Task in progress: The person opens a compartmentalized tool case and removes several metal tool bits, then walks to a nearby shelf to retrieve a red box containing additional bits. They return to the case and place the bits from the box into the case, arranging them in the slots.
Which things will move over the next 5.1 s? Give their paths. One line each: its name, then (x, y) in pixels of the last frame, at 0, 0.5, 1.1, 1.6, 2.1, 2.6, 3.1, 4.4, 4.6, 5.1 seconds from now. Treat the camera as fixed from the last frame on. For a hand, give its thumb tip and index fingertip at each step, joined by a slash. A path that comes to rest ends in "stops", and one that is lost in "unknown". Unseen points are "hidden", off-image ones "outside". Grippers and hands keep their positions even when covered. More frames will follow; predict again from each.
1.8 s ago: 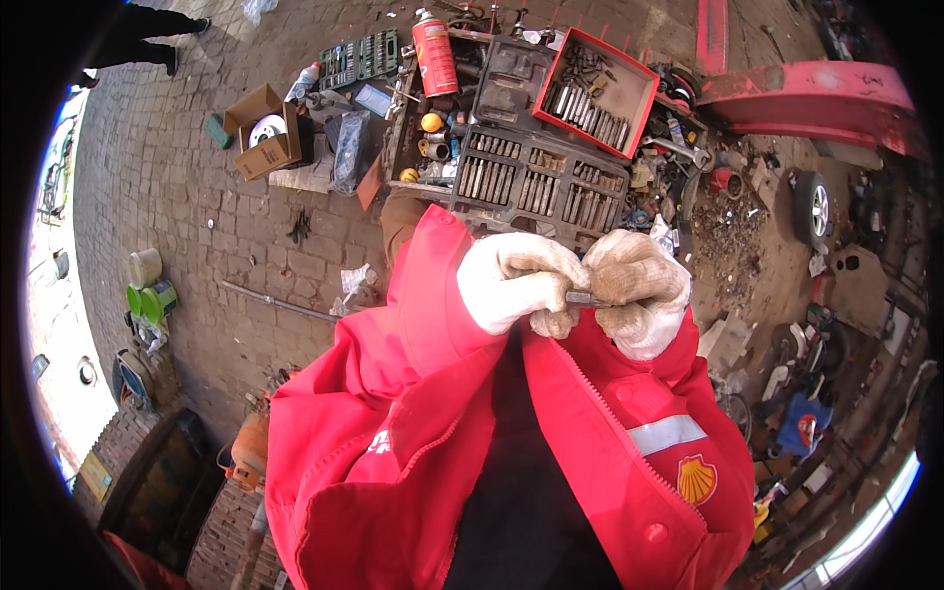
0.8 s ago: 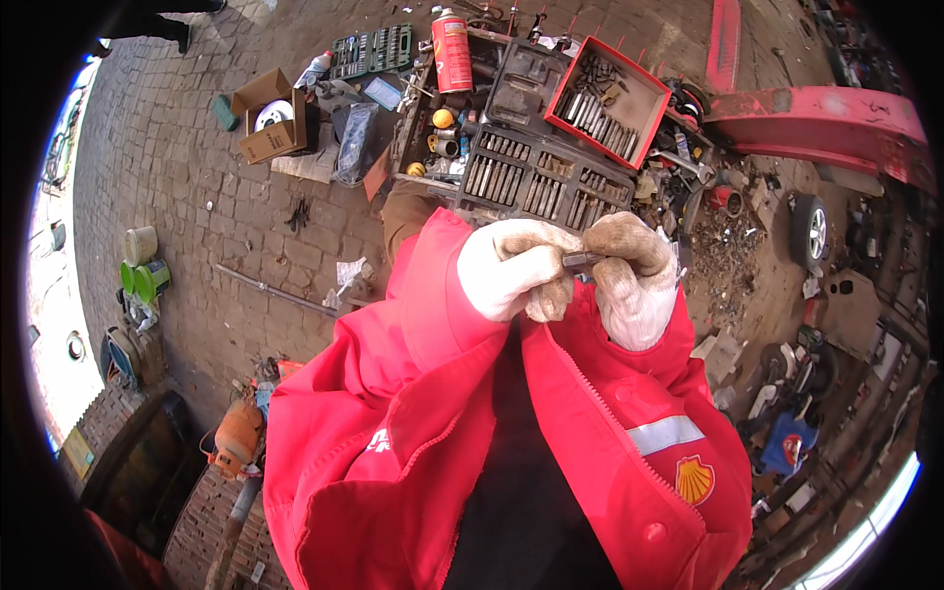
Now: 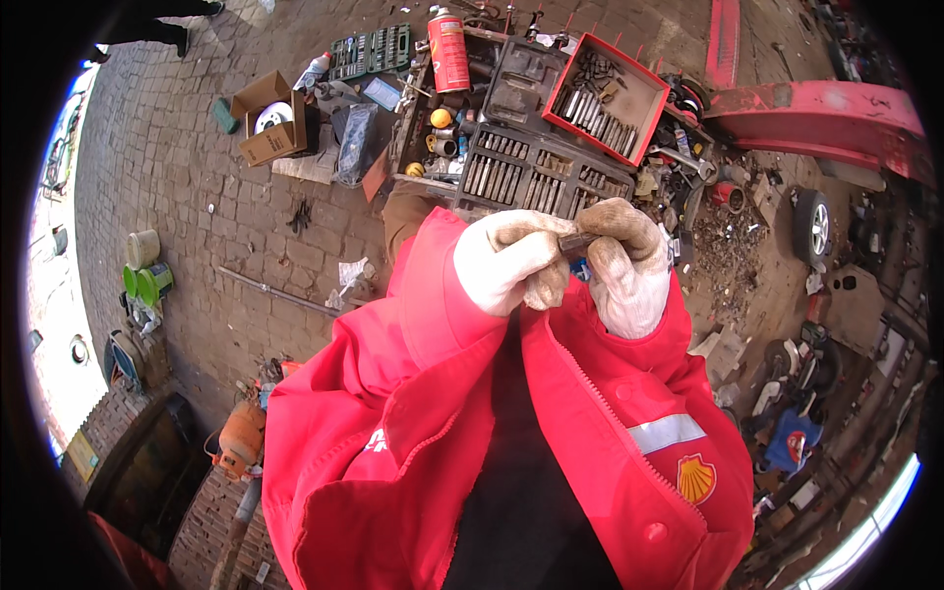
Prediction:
short dark metal bit: (578, 240) (567, 227) (564, 225) (578, 192) (564, 167) (558, 163) hidden hidden hidden hidden
left hand: (543, 237)/(567, 231) (532, 224)/(557, 219) (535, 224)/(555, 233) (503, 216)/(522, 216) (495, 228)/(501, 212) (496, 221)/(511, 207) (499, 212)/(520, 180) (503, 226)/(522, 204) (502, 227)/(522, 201) (494, 228)/(510, 200)
right hand: (594, 251)/(580, 232) (570, 243)/(568, 210) (570, 236)/(566, 210) (584, 194)/(584, 185) (568, 170)/(567, 162) (560, 167)/(563, 161) (571, 188)/(563, 160) (505, 171)/(514, 144) (498, 166)/(507, 140) (490, 149)/(491, 148)

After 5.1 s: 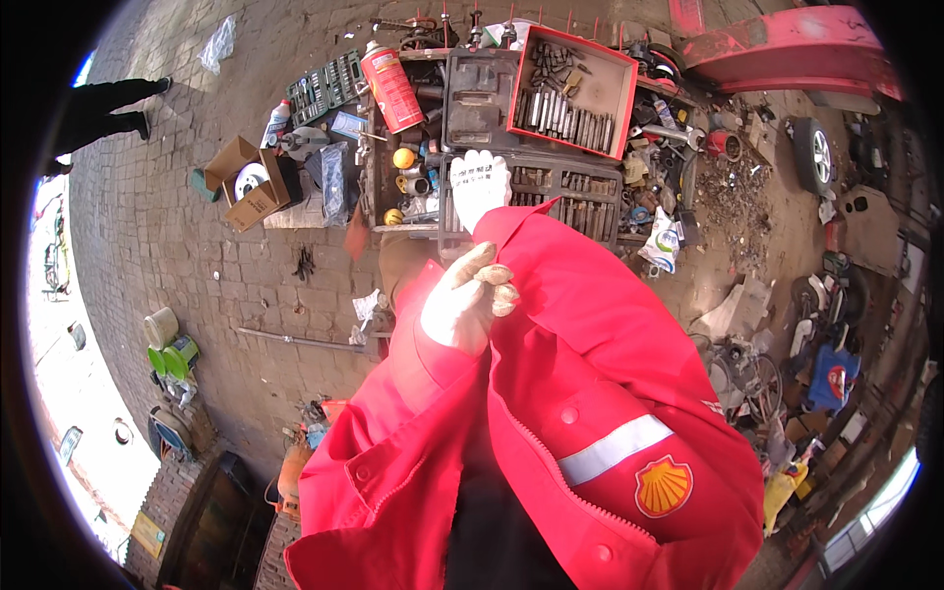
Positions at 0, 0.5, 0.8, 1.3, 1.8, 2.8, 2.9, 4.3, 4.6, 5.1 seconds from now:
short dark metal bit: hidden (463, 178) (501, 263) (530, 289) (544, 318) (567, 223) (567, 215) hidden hidden hidden
left hand: (475, 286)/(487, 245) (465, 266)/(475, 248) (484, 263)/(500, 262) (522, 296)/(532, 308) (525, 327)/(535, 323) (508, 286)/(517, 263) (504, 287)/(513, 259) (502, 283)/(500, 245) (504, 298)/(501, 240) (486, 226)/(478, 206)
right hand: (463, 176)/(464, 173) (466, 186)/(471, 176) (510, 279)/(507, 257) (538, 296)/(525, 268) (554, 327)/(551, 305) (574, 227)/(573, 216) (573, 216)/(574, 206) (687, 260)/(686, 250) (824, 493)/(828, 465) unknown

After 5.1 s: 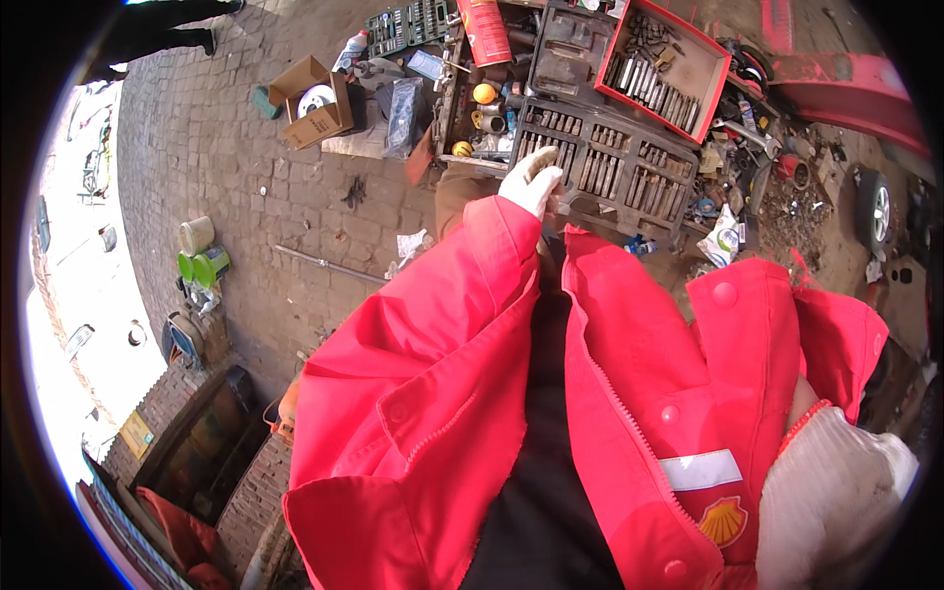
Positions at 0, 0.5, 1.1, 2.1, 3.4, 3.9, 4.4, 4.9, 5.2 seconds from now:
short dark metal bit: hidden hidden hidden hidden hidden (539, 115) (565, 194) (566, 212) (558, 218)
left hand: (557, 175)/(552, 156) (556, 126)/(541, 119) (558, 128)/(538, 123) (560, 130)/(541, 124) (503, 173)/(499, 190) (494, 172)/(494, 185) (543, 134)/(545, 147) (567, 154)/(569, 152) (557, 156)/(560, 143)

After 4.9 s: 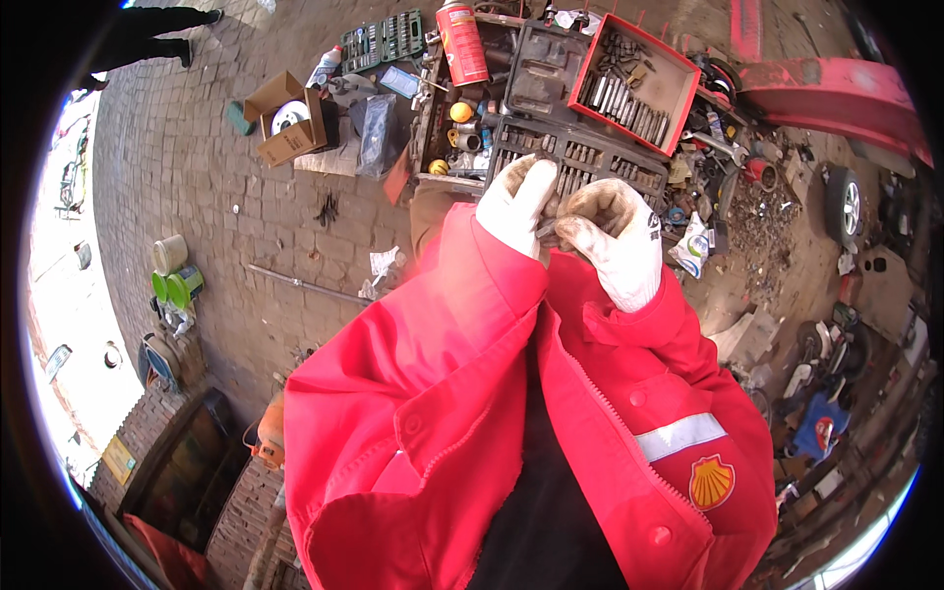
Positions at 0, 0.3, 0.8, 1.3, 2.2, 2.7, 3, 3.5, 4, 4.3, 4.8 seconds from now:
short dark metal bit: (547, 229) (541, 236) (539, 246) (539, 250) (556, 222) (599, 153) hidden hidden hidden hidden hidden
left hand: (547, 173)/(548, 171) (537, 176)/(539, 162) (525, 166)/(532, 169) (515, 164)/(518, 156) (488, 166)/(490, 159) (455, 195)/(455, 191) (455, 193)/(457, 188) (477, 198)/(478, 193) (556, 238)/(543, 217) (548, 234)/(541, 205) (449, 191)/(534, 177)
right hand: (561, 225)/(568, 209) (554, 251)/(551, 205) (549, 264)/(545, 214) (543, 266)/(541, 229) (575, 232)/(582, 196) (600, 155)/(606, 149) (596, 168)/(603, 149) (598, 181)/(609, 154) (559, 213)/(538, 191) (595, 192)/(590, 176) (617, 182)/(619, 161)

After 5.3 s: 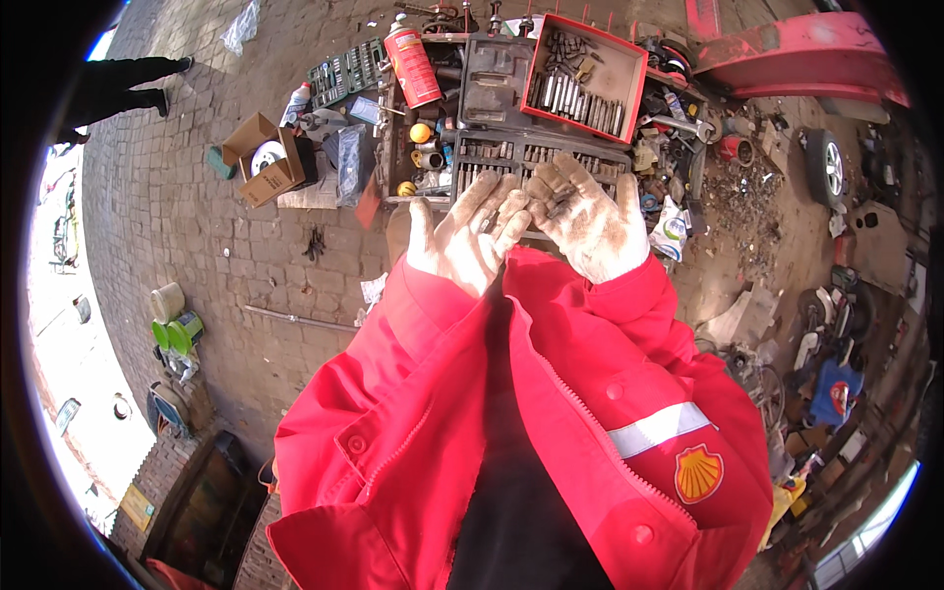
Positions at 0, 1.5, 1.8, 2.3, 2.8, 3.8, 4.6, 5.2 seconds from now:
short dark metal bit: (490, 220) hidden (524, 230) (520, 230) (528, 234) (539, 236) (523, 226) (619, 164)
left hand: (404, 202)/(489, 177) (490, 216)/(510, 213) (509, 231)/(516, 233) (493, 227)/(515, 216) (506, 249)/(519, 222) (522, 245)/(534, 230) (509, 236)/(519, 236) (494, 230)/(507, 220)
right hand: (635, 173)/(562, 162) (527, 259)/(505, 215) (537, 249)/(516, 197) (536, 244)/(536, 219) (544, 246)/(542, 218) (550, 222)/(546, 215) (535, 214)/(528, 208) (617, 165)/(623, 164)

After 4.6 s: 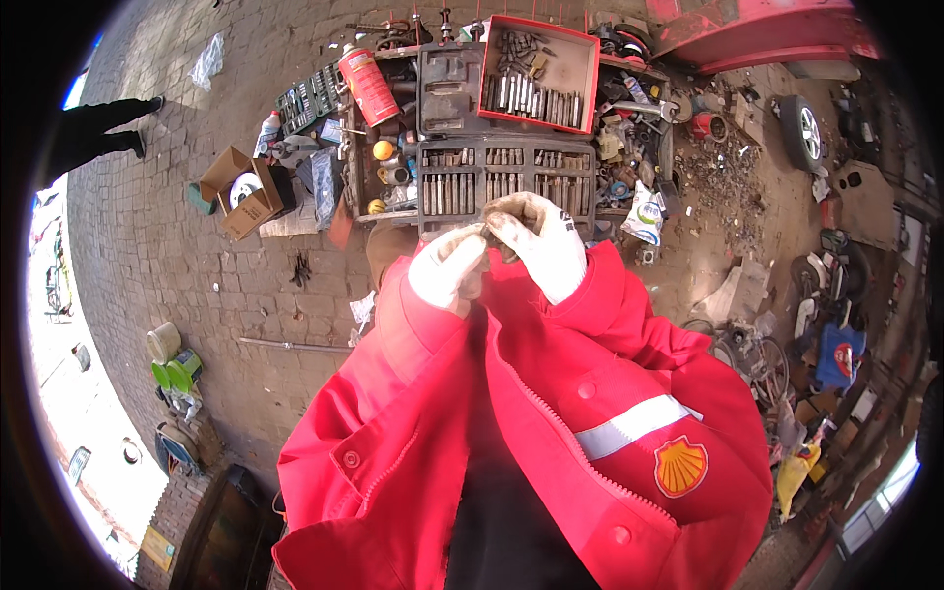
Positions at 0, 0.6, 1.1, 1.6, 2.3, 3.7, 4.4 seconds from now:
short dark metal bit: (485, 230) (585, 155) (573, 153) hidden hidden hidden hidden
left hand: (473, 242)/(483, 240) (459, 237)/(472, 226) (446, 241)/(458, 225) (446, 237)/(460, 224) (435, 238)/(450, 225) (456, 249)/(468, 229) (457, 247)/(477, 234)
right hand: (494, 217)/(488, 211) (583, 157)/(589, 155) (567, 157)/(581, 155) (587, 169)/(584, 156) (472, 155)/(460, 150) (480, 255)/(472, 221) (485, 237)/(482, 219)

